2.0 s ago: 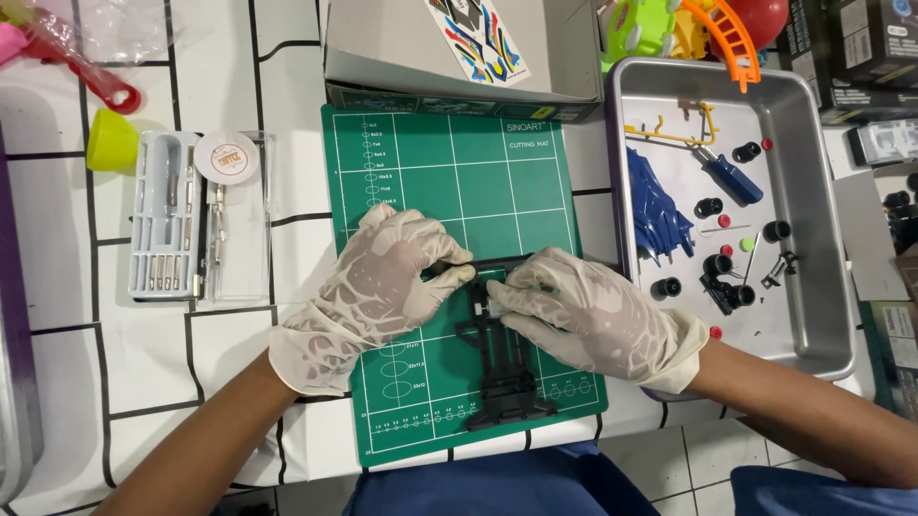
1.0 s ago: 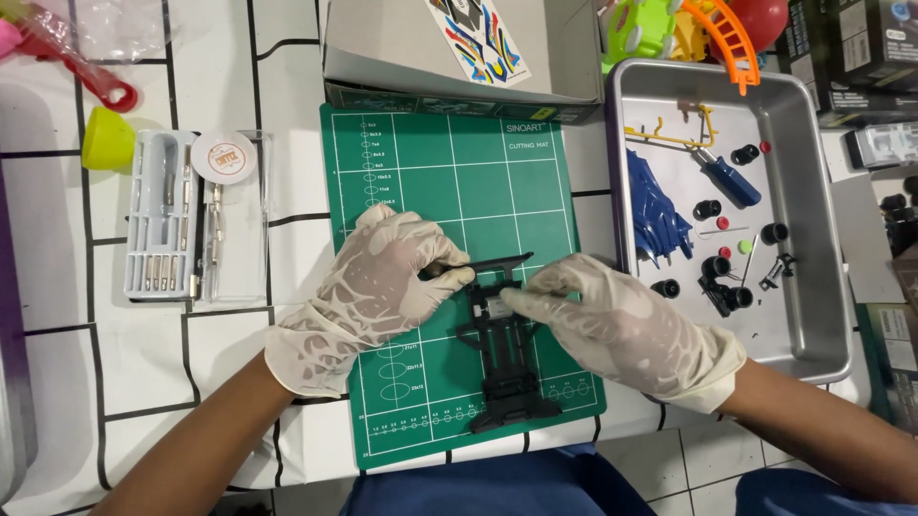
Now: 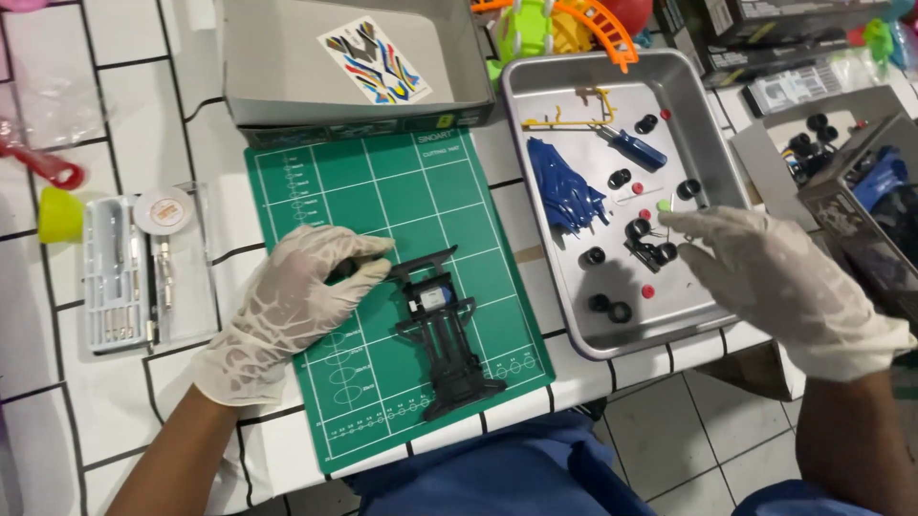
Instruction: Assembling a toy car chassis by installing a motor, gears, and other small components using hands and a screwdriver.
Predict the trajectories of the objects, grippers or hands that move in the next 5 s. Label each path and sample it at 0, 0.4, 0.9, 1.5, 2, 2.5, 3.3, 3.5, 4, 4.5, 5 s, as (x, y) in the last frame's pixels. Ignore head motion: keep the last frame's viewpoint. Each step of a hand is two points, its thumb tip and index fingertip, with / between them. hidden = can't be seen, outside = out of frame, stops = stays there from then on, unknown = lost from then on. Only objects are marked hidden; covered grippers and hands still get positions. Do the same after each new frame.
small green gear: (664, 206) (664, 206) (656, 219) (546, 229) (588, 258) (587, 265) (594, 228) (550, 227) (375, 300) (400, 300) hidden
thin metal gear shaft: (641, 195) (641, 195) (641, 195) (641, 195) (644, 201) (646, 207) (637, 232) (640, 233) (481, 381) (454, 315) (459, 314)
left hand: (389, 268)/(393, 248) (386, 264)/(389, 246) (445, 287)/(442, 261) (554, 234)/(549, 229) (591, 267)/(605, 250) (593, 279)/(591, 260) (605, 245)/(616, 218) (558, 241)/(560, 211) (388, 310)/(383, 286) (404, 314)/(386, 287) (397, 293)/(416, 290)
right hand: (686, 253)/(658, 214) (687, 213)/(668, 185) (650, 231)/(648, 200) (703, 166)/(693, 146) (662, 201)/(646, 185) (662, 220)/(652, 208) (669, 230)/(650, 221) (680, 251)/(655, 230) (518, 384)/(510, 365) (489, 313)/(472, 305) (492, 309)/(478, 302)

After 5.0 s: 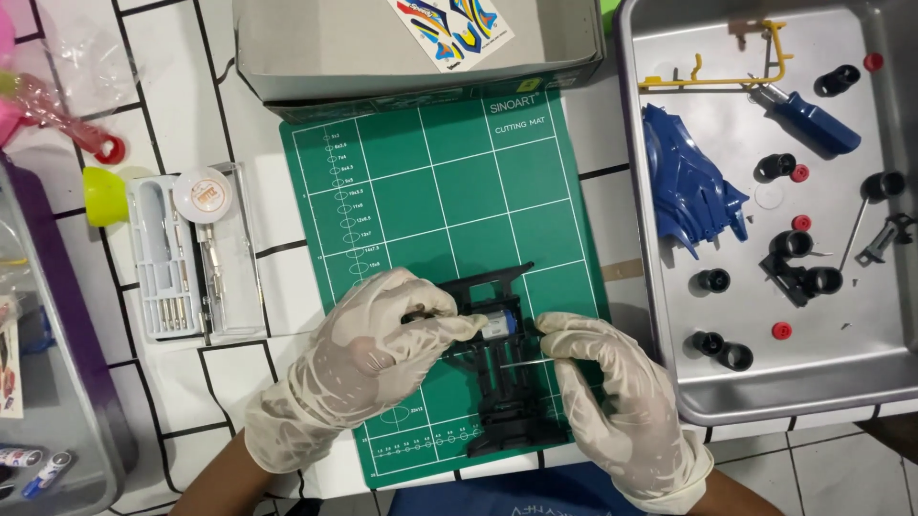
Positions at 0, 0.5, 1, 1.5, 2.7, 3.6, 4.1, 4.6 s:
small green gear: hidden hidden hidden (476, 314) (491, 307) stops
thin metal gear shaft: (526, 363) (550, 323) (551, 319) (548, 308) (521, 304) stops
left hand: (452, 313)/(474, 324) (467, 319)/(468, 302) (463, 322)/(493, 321) (473, 319)/(463, 300) (478, 296)/(486, 291) (492, 304)/(502, 291) stops
right hand: (569, 362)/(552, 349) (575, 332)/(584, 309) (620, 351)/(627, 337) (626, 329)/(617, 312) (569, 330)/(561, 306) (566, 312)/(560, 294) (567, 312)/(558, 296) (566, 312)/(567, 304)

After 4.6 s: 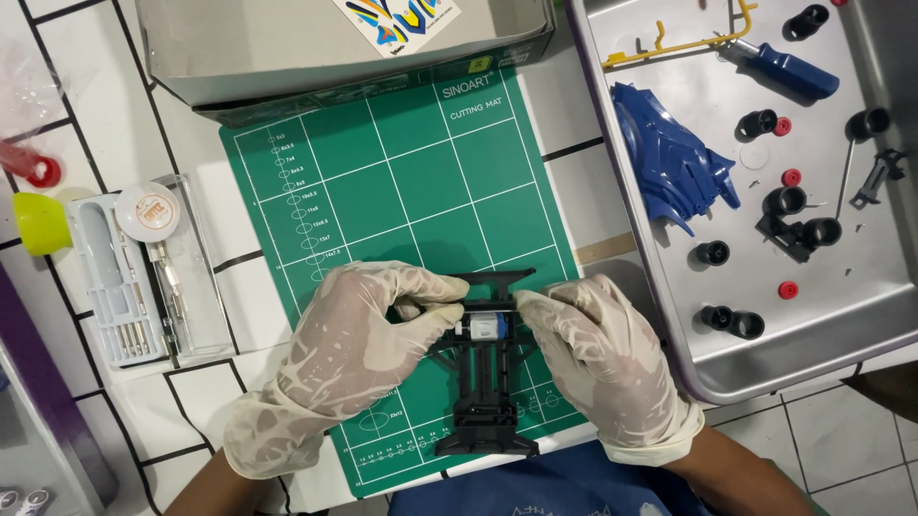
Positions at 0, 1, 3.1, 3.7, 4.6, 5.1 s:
black toy car chassis with motor: (486, 365) (486, 365) (485, 380) (485, 382) (488, 388) (489, 389)
small green gear: (463, 307) (459, 310) (455, 326) (456, 327) (454, 337) (454, 340)
left hand: (458, 310)/(468, 292) (458, 323)/(469, 295) (454, 334)/(454, 316) (450, 334)/(457, 324) (449, 347)/(458, 322) (443, 347)/(458, 322)
right hand: (537, 306)/(531, 301) (535, 313)/(524, 296) (556, 331)/(527, 301) (551, 338)/(536, 319) (559, 311)/(536, 299) (546, 308)/(556, 313)

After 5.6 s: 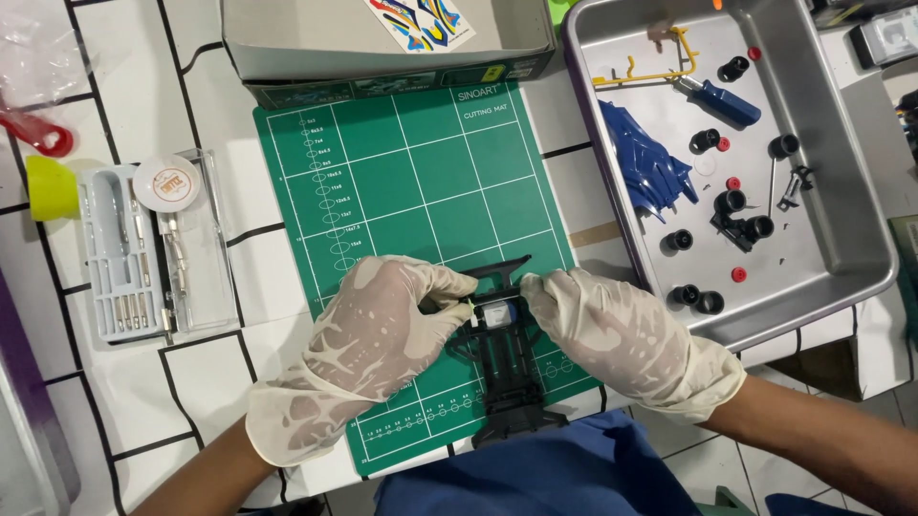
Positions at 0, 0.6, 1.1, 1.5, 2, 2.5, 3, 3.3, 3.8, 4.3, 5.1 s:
black toy car chassis with motor: (505, 354) (502, 357) (505, 355) (499, 359) (489, 344) (466, 361) (477, 342) (483, 341) (485, 332) stops
small green gear: (472, 305) (468, 309) (469, 308) (468, 314) (478, 291) (502, 321) (520, 321) (530, 320) hidden hidden hidden
left hand: (466, 309)/(473, 291) (462, 312)/(471, 298) (464, 313)/(472, 292) (472, 359)/(448, 316) (481, 330)/(472, 281) (505, 340)/(496, 306) (521, 339)/(515, 294) (524, 335)/(518, 298) (527, 320)/(518, 294) (533, 315)/(525, 285) (535, 313)/(529, 279)
right hand: (552, 293)/(540, 278) (587, 301)/(537, 298) (564, 312)/(554, 300) (535, 288)/(509, 254) (547, 249)/(534, 231) (518, 328)/(503, 289) (521, 321)/(503, 283) (552, 333)/(504, 278) (544, 308)/(509, 273) (542, 300)/(519, 273) (538, 301)/(521, 277)

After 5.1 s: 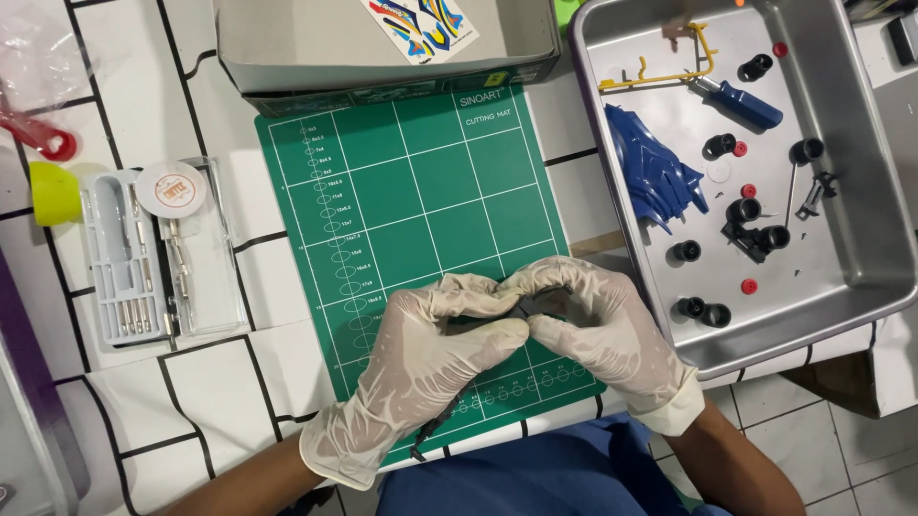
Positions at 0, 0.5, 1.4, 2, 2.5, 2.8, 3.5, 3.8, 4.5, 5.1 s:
black toy car chassis with motor: (473, 344) (472, 342) (463, 336) (481, 332) (471, 335) (476, 328) (478, 310) (471, 313) (470, 318) (439, 323)
small green gear: hidden hidden (487, 277) (485, 288) (464, 292) (448, 282) (453, 267) (462, 274) (452, 269) (427, 255)
thin metal gear shaft: hidden hidden hidden hidden (493, 294) (484, 280) (487, 260) (492, 268) (483, 263) (454, 254)
left hand: (522, 333)/(519, 296) (515, 334)/(512, 298) (438, 271)/(490, 247) (470, 290)/(489, 262) (459, 298)/(466, 266) (446, 290)/(463, 257) (441, 278)/(444, 244) (453, 284)/(450, 251) (442, 276)/(438, 256) (415, 264)/(420, 233)
right hand: (525, 321)/(510, 294) (525, 326)/(506, 290) (532, 308)/(537, 289) (547, 302)/(556, 293) (534, 317)/(551, 295) (538, 294)/(537, 268) (531, 264)/(535, 240) (528, 271)/(538, 249) (512, 266)/(524, 241) (516, 276)/(521, 230)

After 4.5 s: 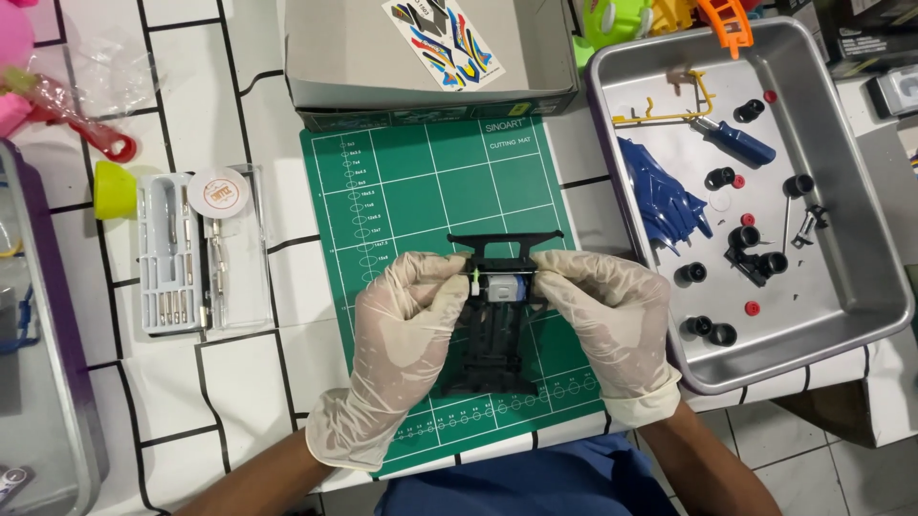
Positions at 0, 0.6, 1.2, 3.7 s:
black toy car chassis with motor: (495, 317) (466, 321) (473, 354) (473, 354)
small green gear: (475, 277) (452, 263) (438, 282) hidden
thin metal gear shaft: (503, 272) (476, 264) (462, 282) hidden
left hand: (468, 280)/(464, 263) (442, 269)/(447, 242) (437, 405)/(400, 330) (503, 299)/(515, 286)
right hand: (532, 274)/(543, 252) (536, 283)/(541, 242) (804, 336)/(796, 292) (542, 296)/(534, 288)

